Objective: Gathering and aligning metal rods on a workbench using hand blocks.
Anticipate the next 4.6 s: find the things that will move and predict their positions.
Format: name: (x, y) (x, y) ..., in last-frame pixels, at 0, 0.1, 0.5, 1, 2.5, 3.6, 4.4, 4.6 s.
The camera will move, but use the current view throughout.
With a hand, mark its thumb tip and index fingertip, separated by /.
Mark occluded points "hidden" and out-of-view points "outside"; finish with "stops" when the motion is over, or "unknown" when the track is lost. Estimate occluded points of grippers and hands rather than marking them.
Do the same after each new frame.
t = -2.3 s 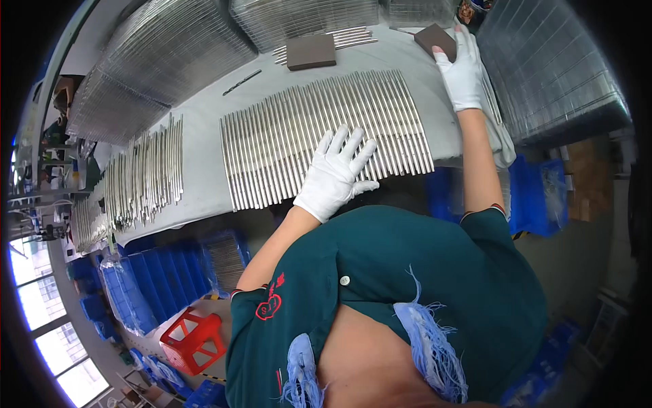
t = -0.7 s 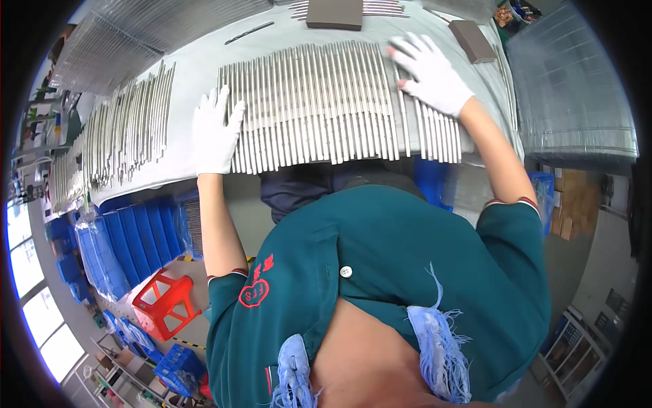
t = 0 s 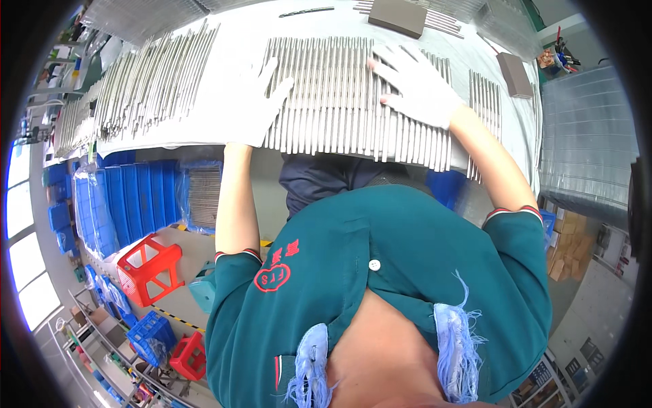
bunch of metal rods: (321, 95) (321, 95) (319, 95) (311, 95) (346, 94) (359, 96) stops
bunch of metal rods: (423, 107) (440, 115) (445, 118) (433, 113) (453, 116) (467, 122) (460, 119) (460, 119)
left hand: (291, 83)/(270, 60) (290, 82)/(269, 59) (216, 69)/(243, 51) (220, 67)/(248, 50) (238, 66)/(261, 49) (260, 71)/(292, 55) (256, 73)/(284, 57) (261, 73)/(286, 58)
right hand: (382, 97)/(372, 58) (406, 100)/(396, 63) (403, 100)/(391, 64) (403, 100)/(388, 69) (363, 166)/(350, 113) (397, 184)/(404, 126) (454, 197)/(463, 140) (456, 201)/(464, 143)

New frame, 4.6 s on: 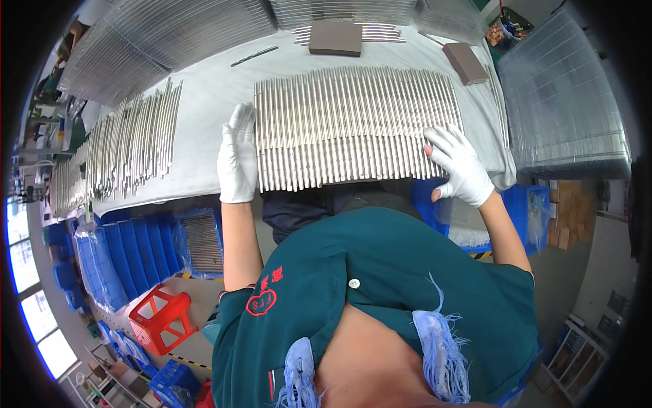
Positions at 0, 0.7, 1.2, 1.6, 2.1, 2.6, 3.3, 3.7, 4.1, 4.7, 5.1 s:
bunch of metal rods: (314, 128) (308, 126) (306, 126) (288, 129) (296, 129) (278, 135) (295, 137) (266, 137) (254, 138) (250, 137) (248, 138)
bunch of metal rods: (418, 122) (413, 119) (403, 113) (403, 113) (403, 113) (403, 113) (403, 113) (403, 113) (403, 120) (375, 121) (374, 122)
left hand: (222, 126)/(243, 106) (330, 189)/(312, 135) (339, 203)/(336, 156) (311, 209)/(305, 171) (327, 210)/(324, 169) (297, 205)/(284, 168) (279, 201)/(247, 165) (243, 177)/(215, 153) (245, 149)/(223, 128) stops
right hand: (430, 203)/(426, 145) (364, 201)/(348, 153) (305, 157)/(280, 124) (268, 183)/(245, 156) (290, 181)/(267, 151) (245, 149)/(224, 129) (283, 127)/(260, 108) (236, 158)/(216, 137) (371, 157)/(347, 125) (332, 173)/(310, 142) unknown

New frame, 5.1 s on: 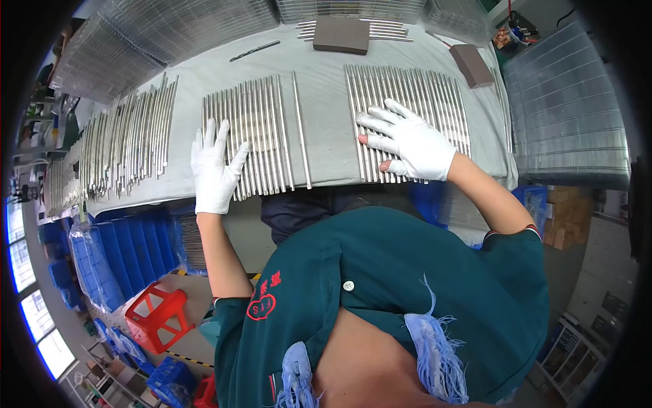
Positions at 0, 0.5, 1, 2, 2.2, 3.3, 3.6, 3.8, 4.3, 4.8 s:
bunch of metal rods: (248, 137) (250, 135) (250, 137) (245, 137) (245, 138) (247, 138) (288, 130) (308, 125) (308, 133) (312, 141)
bunch of metal rods: (380, 124) (378, 125) (374, 125) (377, 127) (405, 127) (405, 129) (427, 124) (416, 125) (408, 131) (408, 131)

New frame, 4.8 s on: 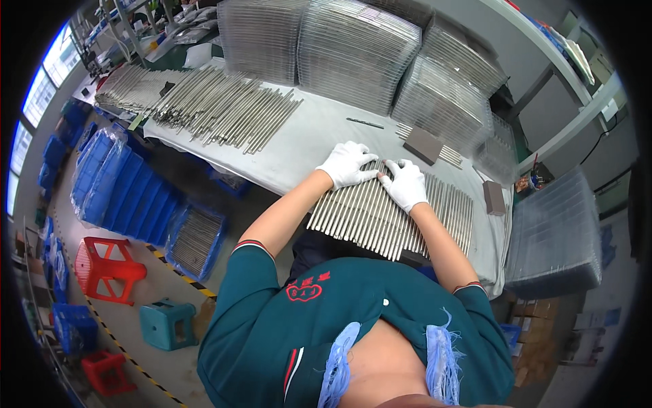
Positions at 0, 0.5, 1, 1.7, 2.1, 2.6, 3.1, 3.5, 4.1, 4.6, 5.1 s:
bunch of metal rods: (367, 209) (359, 207) (375, 204) (385, 134) (368, 141) (344, 179) (341, 183) (343, 178) stops
bunch of metal rods: (448, 216) (448, 216) (448, 216) (448, 216) (448, 216) (448, 216) (447, 228) (442, 228) (438, 248) (440, 244) (468, 225)
left hand: (376, 175)/(374, 158) (303, 206)/(321, 181) (374, 224)/(394, 225) (400, 126)/(394, 108) (378, 128)/(376, 126) (369, 174)/(363, 139) (375, 181)/(363, 146) (441, 200)/(444, 184) (436, 208)/(440, 197) (414, 250)/(438, 251) (466, 235)/(485, 226)
right hand: (378, 174)/(386, 162) (404, 259)/(402, 217) (399, 233)/(391, 203) (379, 135)/(379, 137) (351, 170)/(351, 165) (339, 187)/(344, 199) (427, 199)/(433, 182) (444, 197)/(450, 186) (442, 210)/(446, 199) (452, 267)/(453, 241) (461, 231)/(456, 215)

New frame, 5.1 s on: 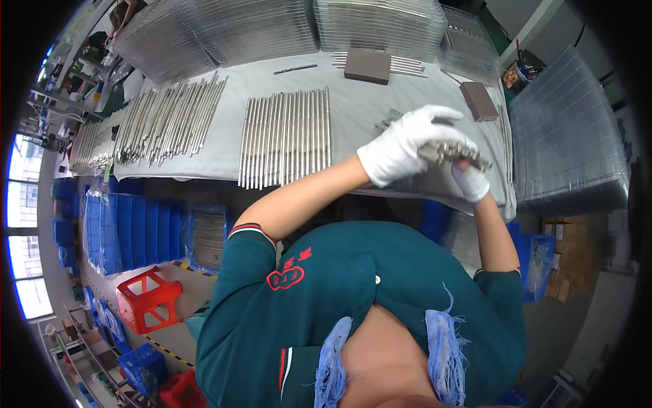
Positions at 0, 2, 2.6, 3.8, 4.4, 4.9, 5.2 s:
bunch of metal rods: (286, 137) (291, 140) (295, 141) (316, 141) (301, 142) (309, 142) (307, 147)
bunch of metal rods: (438, 146) (372, 147) (377, 148) (406, 151) (399, 147) stops
left hand: (444, 156)/(463, 141) (306, 109)/(279, 85) (270, 117)/(256, 106) (284, 119)/(273, 110) (285, 138)/(277, 113) (309, 179)/(303, 137) (299, 204)/(295, 157)
right hand: (442, 150)/(432, 132) (406, 152)/(410, 130) (368, 164)/(356, 135) (389, 175)/(377, 144) (334, 181)/(316, 152) (291, 56)/(271, 71) (281, 58)/(255, 88)

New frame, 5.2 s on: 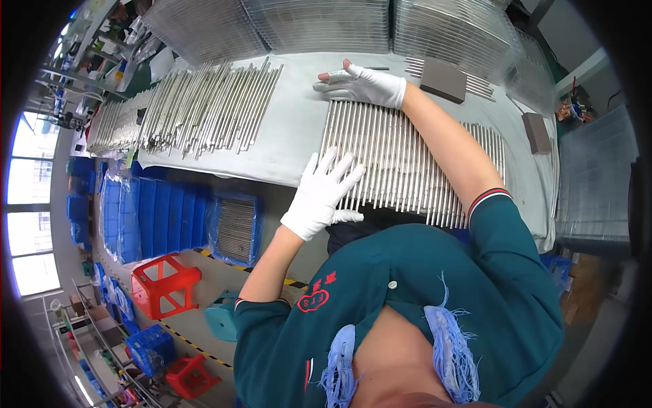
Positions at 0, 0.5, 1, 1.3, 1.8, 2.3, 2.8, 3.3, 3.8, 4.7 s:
bunch of metal rods: (464, 175) (464, 175) (458, 173) (462, 174) (467, 174) (463, 170) (467, 179) (475, 183) stops
left hand: (359, 216)/(360, 167) (393, 222)/(404, 176) (428, 226)/(448, 191) (448, 232)/(472, 207) (471, 239)/(492, 223) (486, 245)/(506, 230) (331, 133)/(317, 116) (355, 142)/(337, 123) (370, 221)/(355, 160) (357, 220)/(345, 160)
right hand: (348, 53)/(316, 82) (382, 63)/(363, 79) (424, 65)/(403, 79) (443, 73)/(418, 86) (485, 82)/(459, 89) (500, 102)/(477, 100) (450, 191)/(448, 155) (456, 195)/(458, 156) (421, 229)/(427, 182) (413, 220)/(416, 179)

